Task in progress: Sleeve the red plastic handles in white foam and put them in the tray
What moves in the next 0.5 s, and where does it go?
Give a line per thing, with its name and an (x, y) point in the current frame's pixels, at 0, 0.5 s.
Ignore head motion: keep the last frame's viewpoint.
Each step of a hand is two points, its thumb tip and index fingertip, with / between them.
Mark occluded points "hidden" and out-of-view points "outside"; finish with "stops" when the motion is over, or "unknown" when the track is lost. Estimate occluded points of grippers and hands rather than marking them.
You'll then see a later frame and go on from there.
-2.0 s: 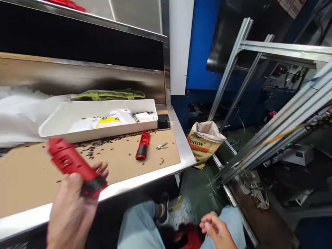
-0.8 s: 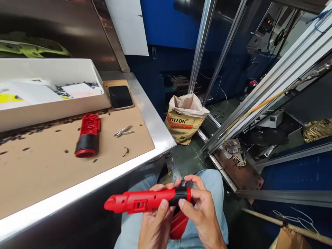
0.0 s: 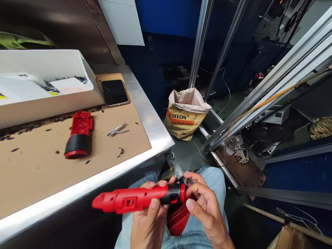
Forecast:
red plastic handle with black grip: (140, 199) (122, 202)
left hand: (158, 197)/(154, 187) (131, 202)/(135, 187)
right hand: (188, 201)/(184, 201) (153, 243)/(148, 212)

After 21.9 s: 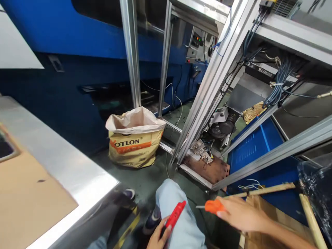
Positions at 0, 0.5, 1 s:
red plastic handle with black grip: hidden (177, 219) (168, 224)
orange-handled hand tool: (214, 207) (206, 193) (198, 215)
right hand: (220, 213)/(216, 212) (210, 212)/(208, 205) (204, 221)/(201, 211)

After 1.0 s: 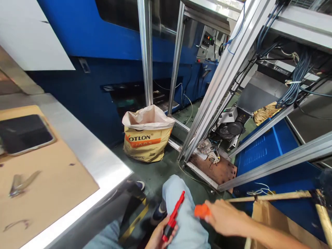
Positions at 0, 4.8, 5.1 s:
red plastic handle with black grip: (174, 216) outside outside
right hand: (208, 217)/(206, 207) outside (1, 201)/(22, 177)

